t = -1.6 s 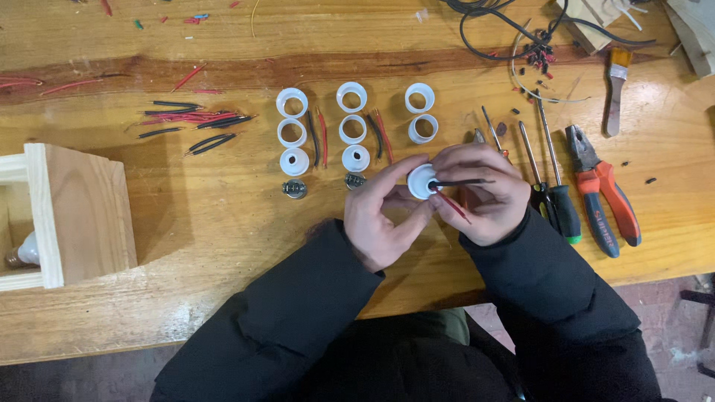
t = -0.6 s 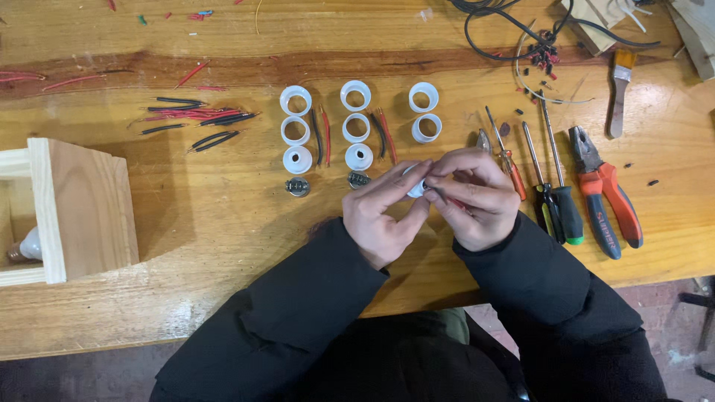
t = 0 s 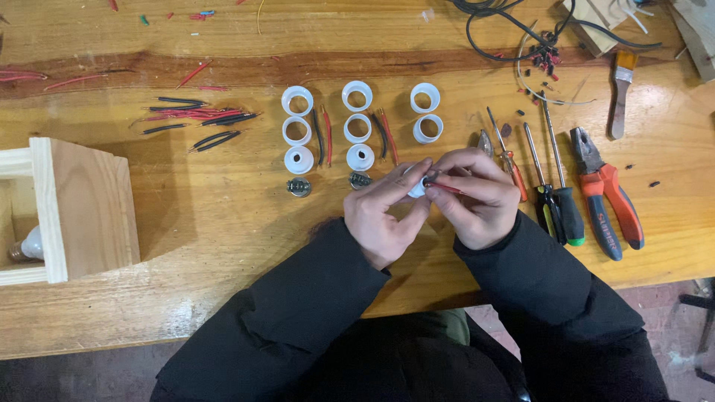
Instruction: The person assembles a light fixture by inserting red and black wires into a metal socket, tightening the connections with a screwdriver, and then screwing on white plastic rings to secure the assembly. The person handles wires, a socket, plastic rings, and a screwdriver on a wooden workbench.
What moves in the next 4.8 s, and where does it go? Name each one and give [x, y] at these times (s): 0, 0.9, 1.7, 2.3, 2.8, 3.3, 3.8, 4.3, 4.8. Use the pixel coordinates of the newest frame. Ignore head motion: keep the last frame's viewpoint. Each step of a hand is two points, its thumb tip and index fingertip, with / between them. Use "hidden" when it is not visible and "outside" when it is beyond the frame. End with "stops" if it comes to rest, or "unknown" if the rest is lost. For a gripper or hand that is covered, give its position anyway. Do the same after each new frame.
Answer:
metal lamp socket with white cap and red and black wires: [419, 183] [423, 186] [419, 182] [424, 188] [415, 174] [431, 163] stops
left hand: [428, 188]/[429, 160] [433, 192]/[429, 160] [429, 190]/[421, 157] [435, 193]/[429, 165] [433, 185]/[423, 156] [419, 183]/[412, 140] [434, 192]/[421, 152] [431, 191]/[426, 148] [433, 192]/[425, 146]
right hand: [427, 188]/[433, 181] [426, 193]/[443, 176] [428, 188]/[434, 188] [434, 180]/[438, 177] [450, 182]/[452, 161] [433, 197]/[445, 155] [441, 193]/[454, 145] [446, 186]/[452, 152] [449, 181]/[455, 146]

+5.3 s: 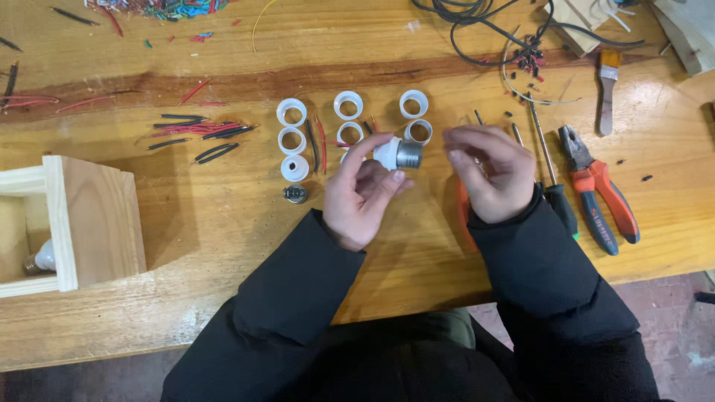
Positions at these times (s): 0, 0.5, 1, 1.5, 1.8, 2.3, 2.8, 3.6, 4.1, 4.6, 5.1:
metal lamp socket with white cap and red and black wires: [392, 154] [390, 152] [403, 158] [406, 168] [405, 170] [408, 172] [404, 172] [432, 156] [408, 194] [397, 193] [403, 195]
white plastic ring: [418, 132] [430, 155] [434, 160] [423, 171] [420, 173] [423, 173] [420, 174] [450, 160] [422, 194] [408, 194] [419, 196]
left hand: [397, 173]/[389, 134] [392, 171]/[385, 137] [401, 178]/[401, 143] [398, 177]/[407, 151] [396, 177]/[404, 154] [403, 179]/[407, 156] [397, 173]/[407, 155] [410, 186]/[397, 191] [412, 175]/[404, 211] [394, 169]/[390, 213] [401, 178]/[410, 209]
right hand: [446, 152]/[449, 136] [421, 164]/[431, 162] [429, 176]/[440, 153] [417, 182]/[427, 162] [416, 183]/[420, 169] [416, 186]/[424, 157] [416, 187]/[424, 159] [450, 164]/[454, 148] [422, 211]/[423, 178] [407, 196]/[407, 209] [413, 209]/[416, 181]

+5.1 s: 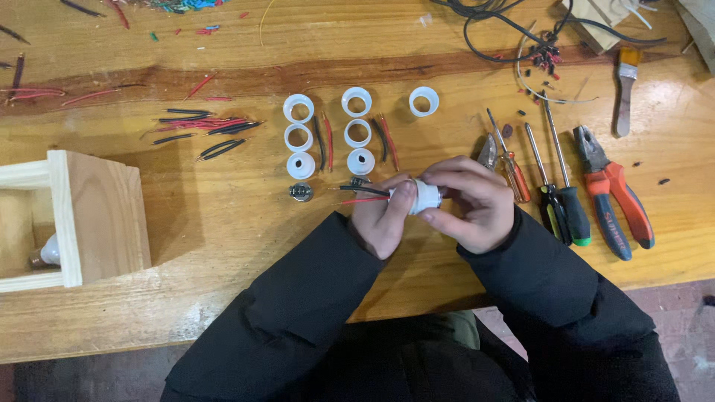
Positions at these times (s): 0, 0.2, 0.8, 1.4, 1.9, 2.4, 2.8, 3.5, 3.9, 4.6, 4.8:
left hand: [407, 178]/[417, 209] [410, 177]/[410, 208] [409, 169]/[411, 199] [401, 173]/[401, 221] [409, 170]/[402, 222] [402, 153]/[402, 206] [401, 168]/[400, 217] [409, 181]/[403, 219] [388, 173]/[406, 213] [410, 186]/[397, 223] [407, 186]/[412, 221]
right hand: [420, 210]/[424, 181] [414, 209]/[421, 180] [424, 204]/[421, 175] [417, 210]/[424, 181] [428, 206]/[423, 168] [423, 204]/[423, 172] [426, 198]/[425, 173] [416, 211]/[421, 189] [411, 215]/[423, 188] [419, 219]/[422, 194] [435, 199]/[421, 211]

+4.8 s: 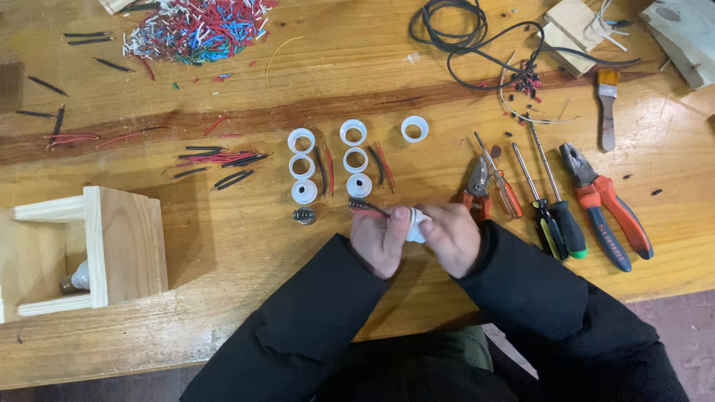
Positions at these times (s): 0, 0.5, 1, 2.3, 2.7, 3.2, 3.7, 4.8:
metal lamp socket with white cap and red and black wires: [409, 223] [406, 222] [405, 219] [405, 221] [400, 216] [401, 219] [400, 216] [396, 211]
white plastic ring: [419, 226] [420, 225] [417, 223] [414, 225] [411, 218] [411, 221] [413, 217] [410, 213]
left hand: [398, 203]/[406, 237] [400, 199]/[401, 240] [399, 205]/[390, 245] [401, 204]/[395, 239] [387, 196]/[388, 230] [388, 194]/[397, 226] [396, 191]/[391, 230] [386, 183]/[390, 228]
right hand: [425, 215]/[415, 228] [410, 243]/[420, 222] [407, 240]/[413, 214] [404, 231]/[410, 210] [405, 242]/[405, 197] [402, 225]/[403, 208] [404, 232]/[406, 202] [403, 243]/[411, 185]

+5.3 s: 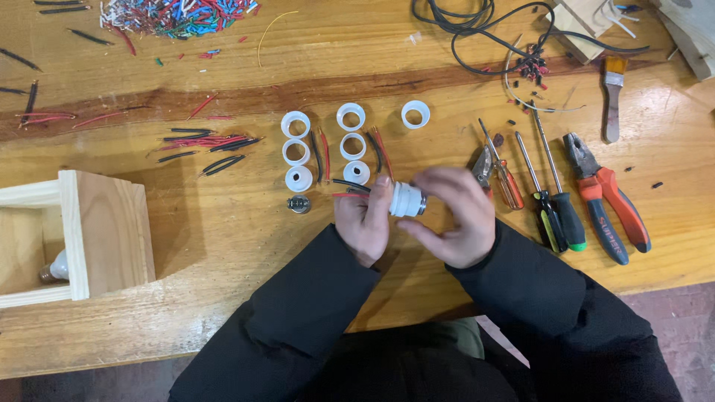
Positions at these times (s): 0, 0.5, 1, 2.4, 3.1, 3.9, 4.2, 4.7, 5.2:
white plastic ring: [411, 201] [412, 201] [412, 200] [410, 200] [414, 195] [418, 186] stops
left hand: [386, 169]/[383, 216] [382, 181]/[380, 219] [387, 174]/[386, 215] [382, 169]/[382, 218] [376, 169]/[381, 214] [370, 166]/[389, 203] [376, 167]/[386, 202] [386, 167]/[392, 212] [379, 171]/[407, 207]
right hand: [400, 218]/[416, 181] [408, 209]/[412, 199] [407, 209]/[412, 193] [410, 210]/[410, 192] [417, 201]/[414, 188] [411, 195]/[420, 166] [415, 215]/[419, 182] [410, 210]/[412, 187] [405, 209]/[410, 192]

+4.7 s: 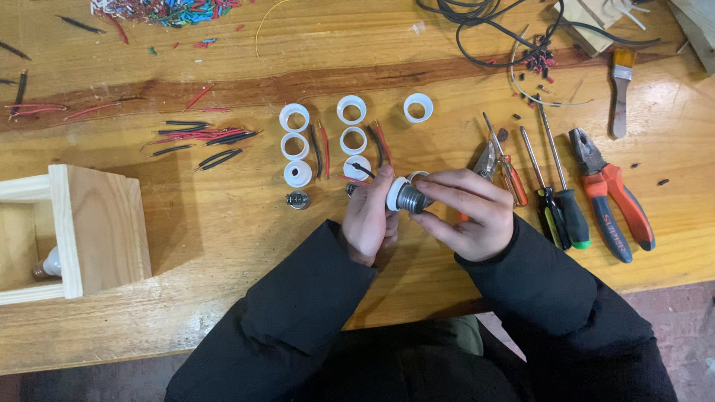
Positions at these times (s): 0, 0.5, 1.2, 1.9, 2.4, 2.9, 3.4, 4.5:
metal lamp socket with white cap and red and black wires: [398, 194] [397, 194] [386, 185] [391, 185] [399, 191] [410, 183] [413, 182] [416, 184]
white plastic ring: [419, 181] [419, 181] [433, 173] [421, 190] [415, 192] [428, 188] stops
left hand: [388, 164]/[394, 210] [381, 168]/[410, 205] [361, 166]/[398, 189] [358, 173]/[408, 192] [378, 177]/[418, 167] [398, 182]/[415, 157] [412, 186]/[408, 177] [413, 187]/[409, 170]
right hand: [414, 209]/[416, 186] [408, 208]/[413, 191] [426, 189]/[438, 164] [418, 199]/[423, 187] [412, 200]/[415, 187] [421, 202]/[432, 173] [419, 197]/[432, 168] [420, 203]/[430, 171]

